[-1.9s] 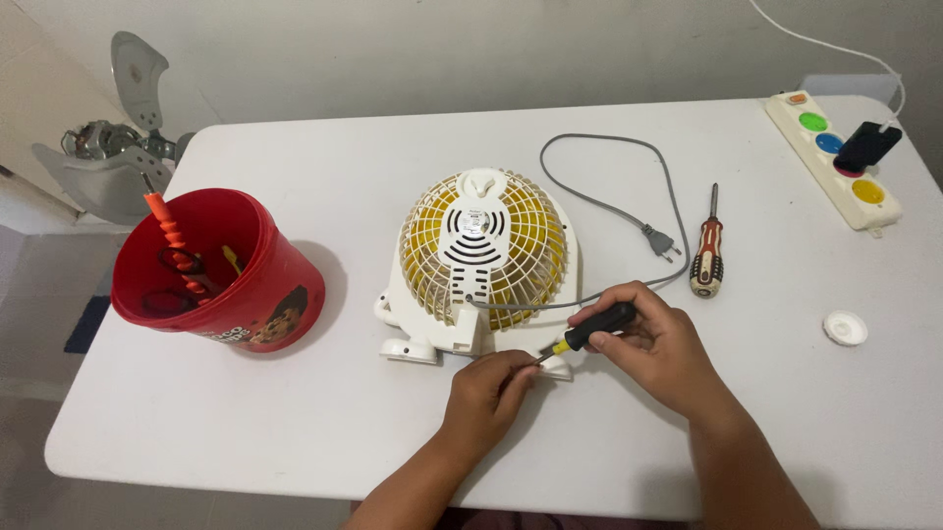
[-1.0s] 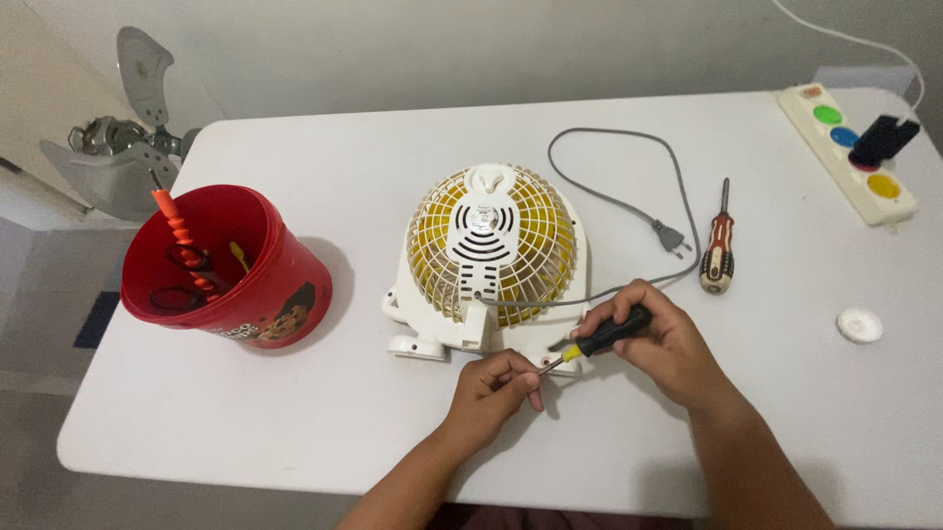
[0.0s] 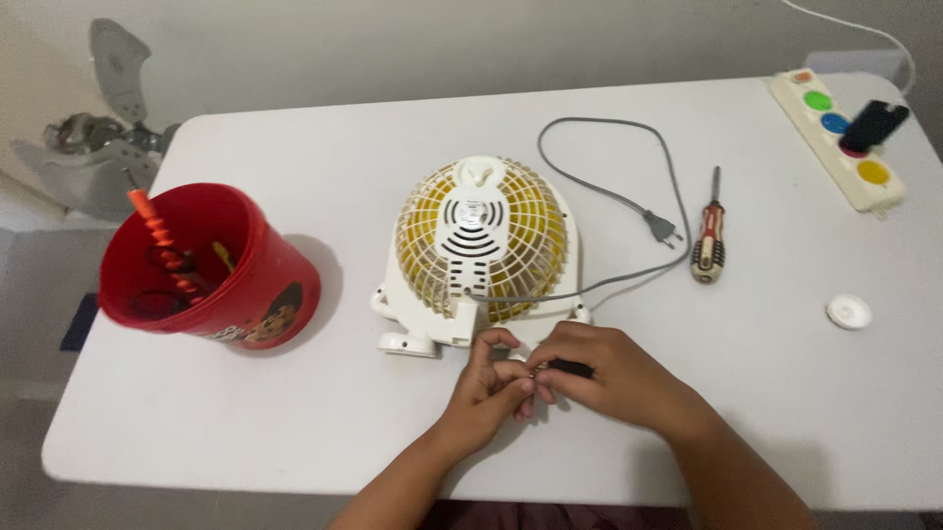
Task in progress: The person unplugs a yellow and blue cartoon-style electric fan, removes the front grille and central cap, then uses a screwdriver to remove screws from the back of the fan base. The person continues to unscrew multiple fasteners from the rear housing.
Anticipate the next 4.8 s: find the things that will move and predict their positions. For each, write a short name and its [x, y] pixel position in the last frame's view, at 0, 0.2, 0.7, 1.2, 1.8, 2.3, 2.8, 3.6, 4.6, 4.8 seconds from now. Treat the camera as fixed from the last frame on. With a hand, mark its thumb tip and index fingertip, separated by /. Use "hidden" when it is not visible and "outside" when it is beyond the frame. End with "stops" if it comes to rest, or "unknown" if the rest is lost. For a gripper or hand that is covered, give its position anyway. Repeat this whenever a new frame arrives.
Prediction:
white and yellow electric fan: [479, 253] [479, 253] [479, 253] [479, 253] [479, 253] [479, 253] [479, 253] [495, 254] [499, 262] [499, 262]
black and yellow screwdriver: [567, 368] [568, 365] [915, 274] outside outside outside outside [750, 353] [484, 371] [473, 374]
small dark screw: [532, 374] hidden hidden hidden [884, 281] [887, 283] [867, 294] stops
left hand: [527, 382]/[517, 348] [526, 377]/[514, 349] [561, 401]/[555, 357] [552, 415]/[550, 377] [544, 429]/[544, 391] [559, 420]/[559, 383] [548, 405]/[544, 383] [450, 385]/[446, 349] [470, 399]/[460, 362] [470, 399]/[459, 363]
right hand: [543, 381]/[531, 367] [546, 382]/[536, 371] [868, 269]/[866, 260] [921, 281]/[915, 282] [919, 279]/[910, 282] [908, 288]/[910, 287] outside [804, 341]/[794, 315] [475, 382]/[480, 349] [467, 390]/[466, 349]

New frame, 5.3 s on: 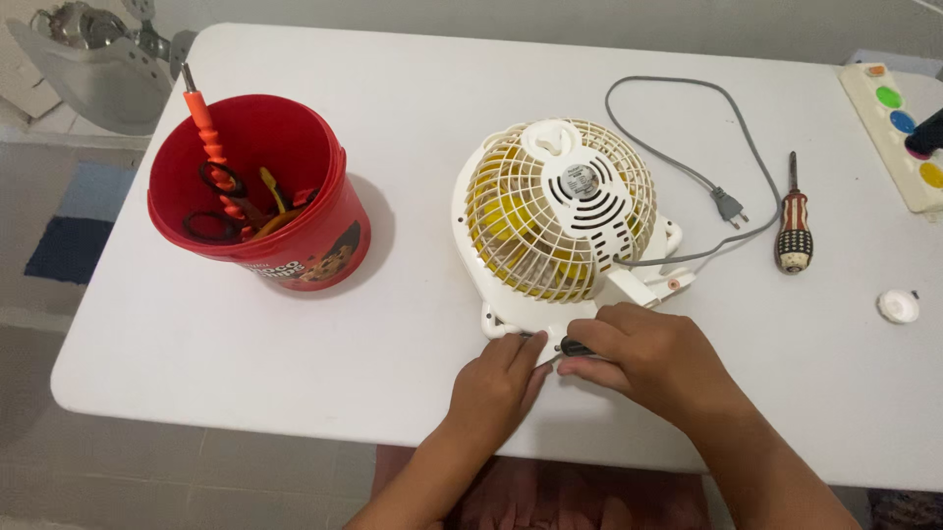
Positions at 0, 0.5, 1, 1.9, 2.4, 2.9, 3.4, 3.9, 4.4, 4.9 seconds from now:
left hand: [545, 373]/[542, 333] [545, 378]/[543, 338] [547, 376]/[544, 338] [547, 376]/[543, 338] [552, 377]/[544, 338] [553, 359]/[564, 338] [565, 363]/[565, 324] [560, 358]/[563, 336] [535, 351]/[552, 322] [561, 360]/[561, 336]
right hand: [567, 366]/[576, 336] [570, 363]/[567, 334] [593, 362]/[559, 354] [551, 343]/[591, 341] [569, 372]/[563, 332] [553, 372]/[553, 318] [575, 364]/[575, 324] [563, 373]/[567, 324] [571, 366]/[570, 321] [555, 376]/[556, 321]

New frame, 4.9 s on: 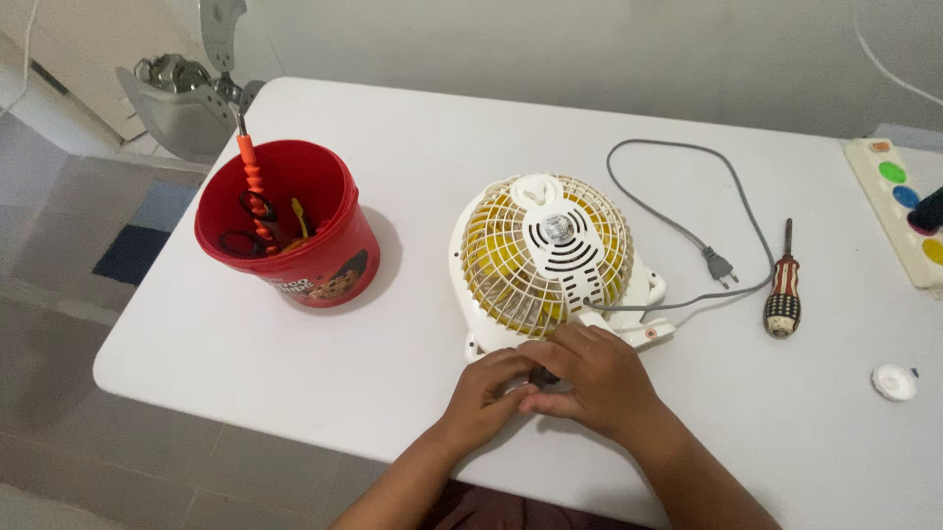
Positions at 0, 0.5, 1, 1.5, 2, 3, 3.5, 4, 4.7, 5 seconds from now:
left hand: [535, 391]/[538, 369] [527, 389]/[535, 362] [536, 393]/[531, 363] [535, 398]/[535, 357] [532, 403]/[511, 367] stops
right hand: [522, 404]/[525, 351] [530, 392]/[537, 355] [519, 404]/[533, 340] [533, 388]/[539, 349] [532, 400]/[532, 356] [531, 386]/[537, 347] [543, 392]/[534, 354] [540, 390]/[542, 347] [538, 389]/[546, 340] [551, 386]/[540, 354]

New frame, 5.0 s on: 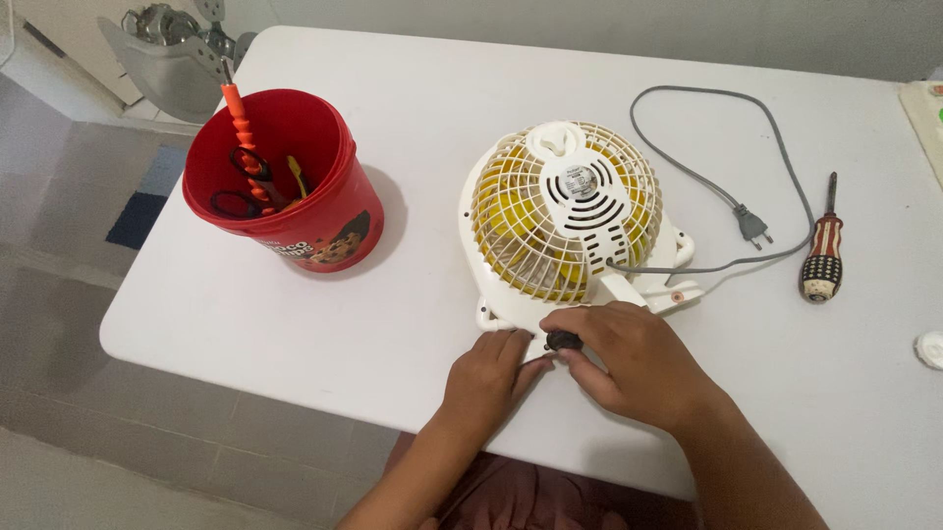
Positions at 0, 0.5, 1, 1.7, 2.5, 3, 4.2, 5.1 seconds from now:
right hand: [566, 357]/[554, 324] [541, 363]/[553, 310] [556, 357]/[563, 316] [547, 352]/[555, 313] [562, 344]/[573, 306] [560, 346]/[561, 309] [564, 368]/[524, 336] [548, 362]/[545, 316]

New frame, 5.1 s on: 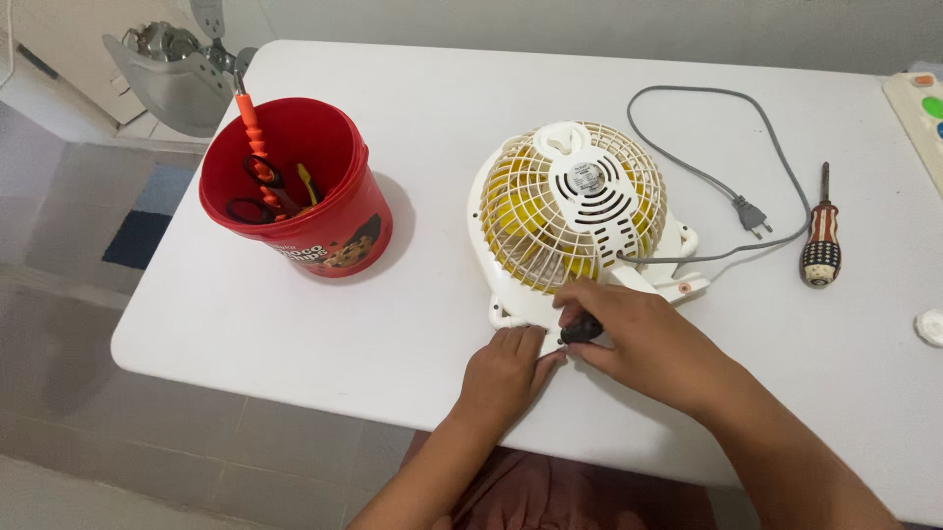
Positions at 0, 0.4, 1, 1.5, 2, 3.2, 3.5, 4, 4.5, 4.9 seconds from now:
right hand: [567, 350]/[562, 306] [550, 349]/[581, 294] [570, 351]/[590, 300] [552, 359]/[577, 311] [571, 354]/[573, 308] [572, 351]/[576, 302] [575, 352]/[569, 314] [569, 351]/[573, 302] stops

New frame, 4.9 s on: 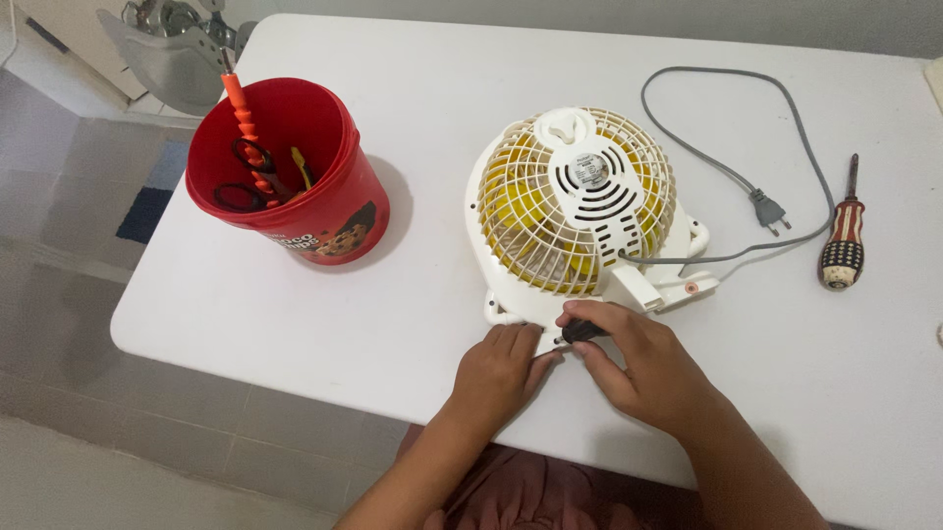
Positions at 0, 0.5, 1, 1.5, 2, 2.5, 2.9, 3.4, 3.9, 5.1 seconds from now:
right hand: [577, 350]/[575, 303] [558, 363]/[558, 316] [554, 358]/[557, 311] [568, 354]/[558, 309] [577, 350]/[568, 303] [570, 356]/[561, 319] [559, 356]/[560, 314] [550, 357]/[570, 306] [552, 362]/[564, 314] [561, 355]/[579, 295]

